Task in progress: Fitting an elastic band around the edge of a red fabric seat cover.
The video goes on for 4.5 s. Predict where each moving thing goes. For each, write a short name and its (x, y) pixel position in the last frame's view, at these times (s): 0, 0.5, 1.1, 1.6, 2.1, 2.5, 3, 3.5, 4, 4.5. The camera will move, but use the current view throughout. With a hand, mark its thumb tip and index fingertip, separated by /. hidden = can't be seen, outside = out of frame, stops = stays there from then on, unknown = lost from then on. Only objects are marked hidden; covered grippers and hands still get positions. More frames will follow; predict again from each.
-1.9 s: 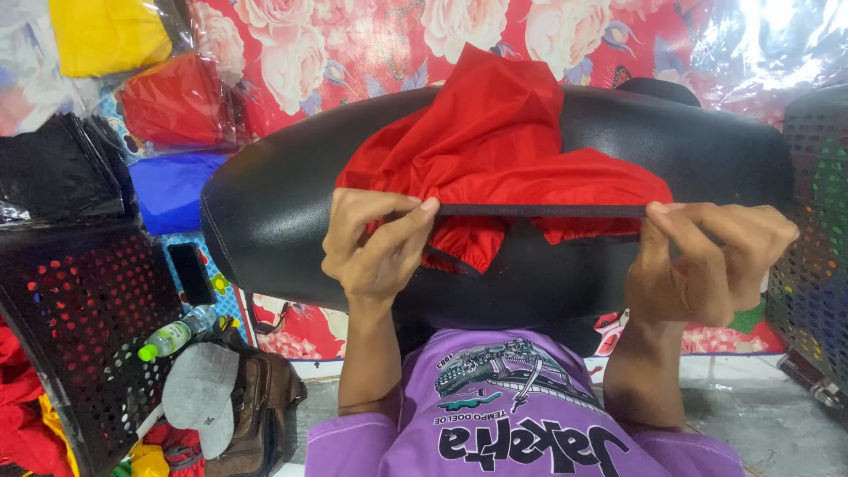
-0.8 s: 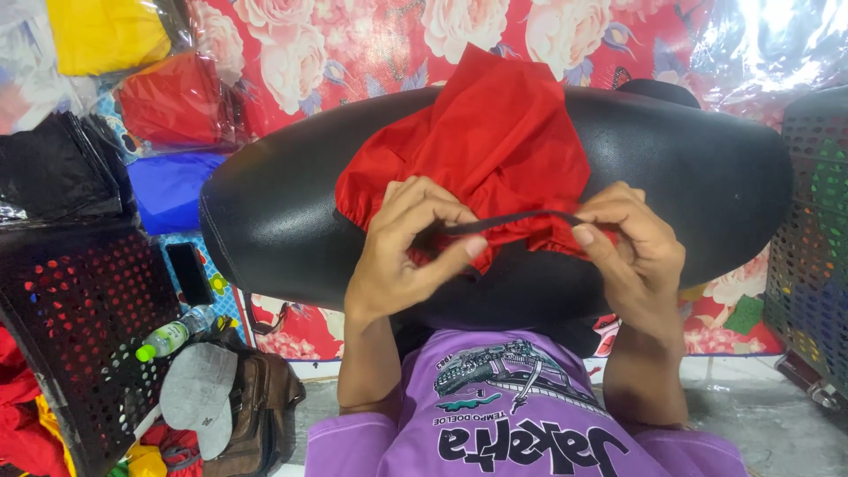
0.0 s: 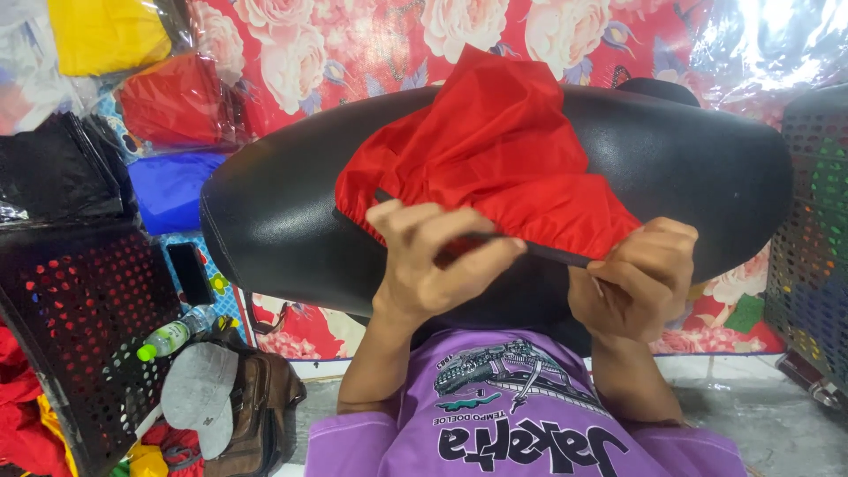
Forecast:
red fabric seat cover with black elastic edge: (484, 162) (498, 163) (502, 157) (490, 156) (483, 160) (483, 157) (493, 171) (496, 167) (494, 165) (533, 206)
left hand: (521, 234)/(515, 252) (473, 209)/(471, 225) (420, 200)/(416, 217) (465, 216)/(462, 217) (458, 204)/(461, 212) (480, 227)/(477, 213) (476, 237)/(475, 238) (514, 234)/(508, 243) (478, 238)/(472, 249) (445, 279)/(428, 291)
right hand: (593, 239)/(599, 268) (615, 249)/(595, 255) (674, 197)/(647, 226) (630, 189)/(626, 210) (591, 209)/(580, 236) (570, 221)/(579, 214) (636, 242)/(622, 270) (629, 235)/(599, 271) (584, 212)/(578, 233) (628, 339)/(653, 302)

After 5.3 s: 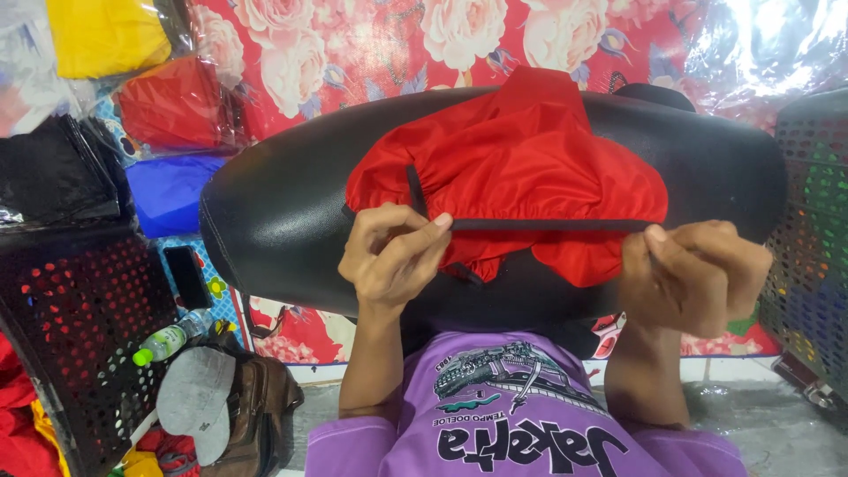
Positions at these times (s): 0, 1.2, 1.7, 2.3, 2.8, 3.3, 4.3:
red fabric seat cover with black elastic edge: (514, 178) (503, 179) (502, 173) (504, 175) (512, 166) (511, 163) (495, 165)
left hand: (446, 209)/(438, 226) (462, 207)/(458, 221) (485, 238)/(474, 220) (510, 237)/(501, 256) (469, 182)/(494, 208) (500, 196)/(499, 217) (436, 196)/(440, 213)
right hand: (668, 217)/(656, 238) (586, 216)/(589, 236) (558, 226)/(591, 215) (627, 234)/(609, 247) (598, 215)/(586, 244) (543, 241)/(564, 232) (554, 235)/(560, 222)

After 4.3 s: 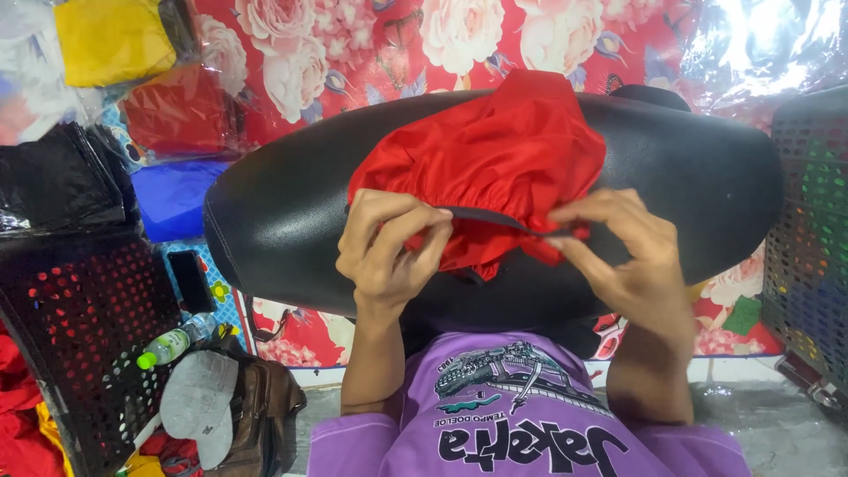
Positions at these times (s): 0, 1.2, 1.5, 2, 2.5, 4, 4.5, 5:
red fabric seat cover with black elastic edge: (493, 167) (509, 176) (515, 178) (521, 180) (505, 180) (516, 169) (522, 170) (542, 173)
left hand: (435, 197)/(439, 213) (454, 218)/(442, 228) (436, 214)/(430, 229) (414, 214)/(410, 226) (455, 220)/(453, 216) (549, 213)/(554, 217) (553, 227)/(548, 240) (487, 221)/(473, 230)
right hand: (552, 235)/(557, 222) (610, 207)/(597, 230) (639, 201)/(618, 230) (695, 194)/(667, 220) (577, 218)/(580, 219) (601, 222)/(607, 254) (576, 216)/(583, 235) (672, 210)/(653, 236)

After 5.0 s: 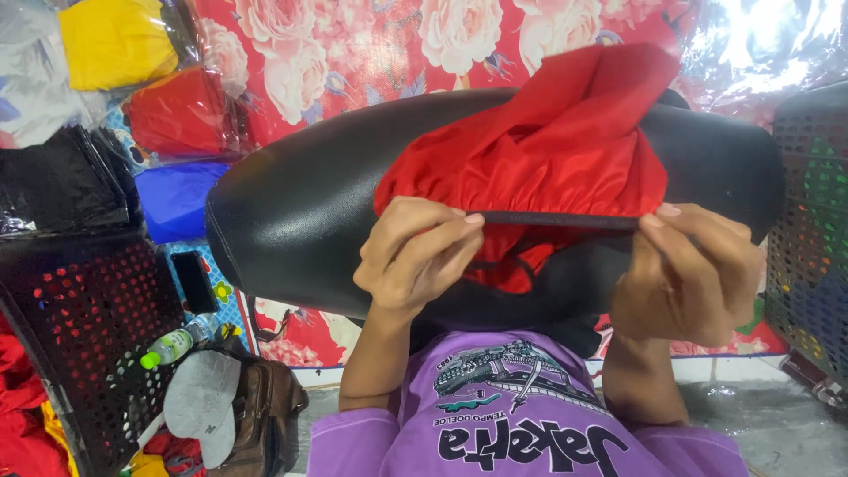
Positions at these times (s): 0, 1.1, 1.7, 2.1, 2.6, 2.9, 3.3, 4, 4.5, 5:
red fabric seat cover with black elastic edge: (537, 166) (534, 170) (532, 168) (531, 164) (534, 158) (535, 155) (531, 151) (519, 150) (527, 147) (520, 152)
left hand: (482, 214)/(467, 223) (431, 201)/(430, 203) (441, 204)/(437, 225) (445, 207)/(449, 207) (522, 201)/(514, 209) (497, 184)/(490, 187) (480, 181)/(471, 187) (552, 247)/(536, 236) (515, 207)/(536, 192) (514, 212)/(527, 188)
right hand: (668, 201)/(649, 227) (656, 181)/(648, 204) (607, 199)/(594, 218) (583, 194)/(585, 199) (573, 215)/(585, 205) (578, 214)/(591, 207) (643, 171)/(635, 162) (601, 180)/(594, 165) (583, 205)/(567, 223) (569, 204)/(556, 215)

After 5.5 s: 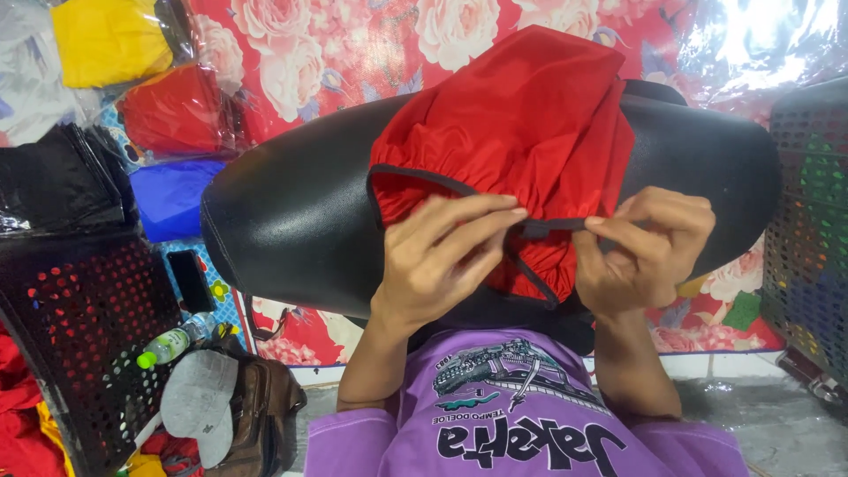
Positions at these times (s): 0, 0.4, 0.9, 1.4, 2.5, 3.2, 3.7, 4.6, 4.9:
red fabric seat cover with black elastic edge: (517, 152) (515, 156) (516, 159) (520, 156) (530, 168) (549, 169) (537, 165) stops
left hand: (502, 222)/(514, 210) (524, 208)/(519, 214) (483, 203)/(466, 214) (487, 250)/(483, 216) (489, 215)/(485, 227) (463, 198)/(460, 215) (490, 215)/(484, 203) (489, 205)/(493, 196) (457, 198)/(465, 206)
right hand: (596, 199)/(596, 220) (582, 208)/(585, 235) (620, 198)/(610, 221) (640, 214)/(641, 226) (570, 224)/(588, 227) (702, 235)/(668, 242) (637, 209)/(631, 208) (597, 204)/(603, 201) (613, 199)/(603, 222)

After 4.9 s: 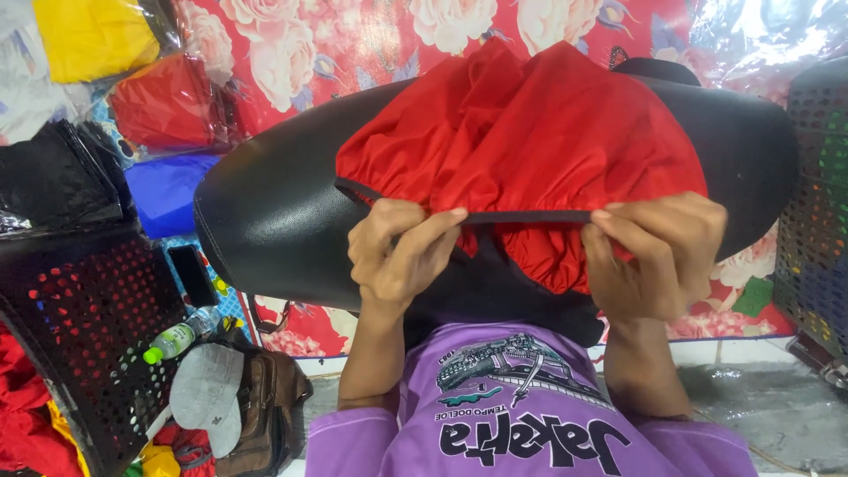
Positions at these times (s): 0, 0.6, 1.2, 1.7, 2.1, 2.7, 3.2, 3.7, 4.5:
red fabric seat cover with black elastic edge: (530, 156) (544, 156) (555, 159) (554, 160) (538, 157) (537, 159) (539, 155) (544, 156) (554, 198)
left hand: (448, 198)/(456, 208) (562, 213)/(565, 223) (484, 193)/(480, 204) (479, 187)/(475, 205) (505, 199)/(499, 192) (472, 169)/(471, 183) (494, 197)/(484, 210) (480, 189)/(469, 205) (540, 214)/(533, 237)
right hand: (614, 196)/(603, 222) (624, 212)/(621, 246) (718, 213)/(693, 225) (729, 206)/(706, 222) (594, 214)/(599, 207) (679, 189)/(671, 212) (669, 197)/(659, 217) (671, 201)/(655, 230) (684, 239)/(676, 256)

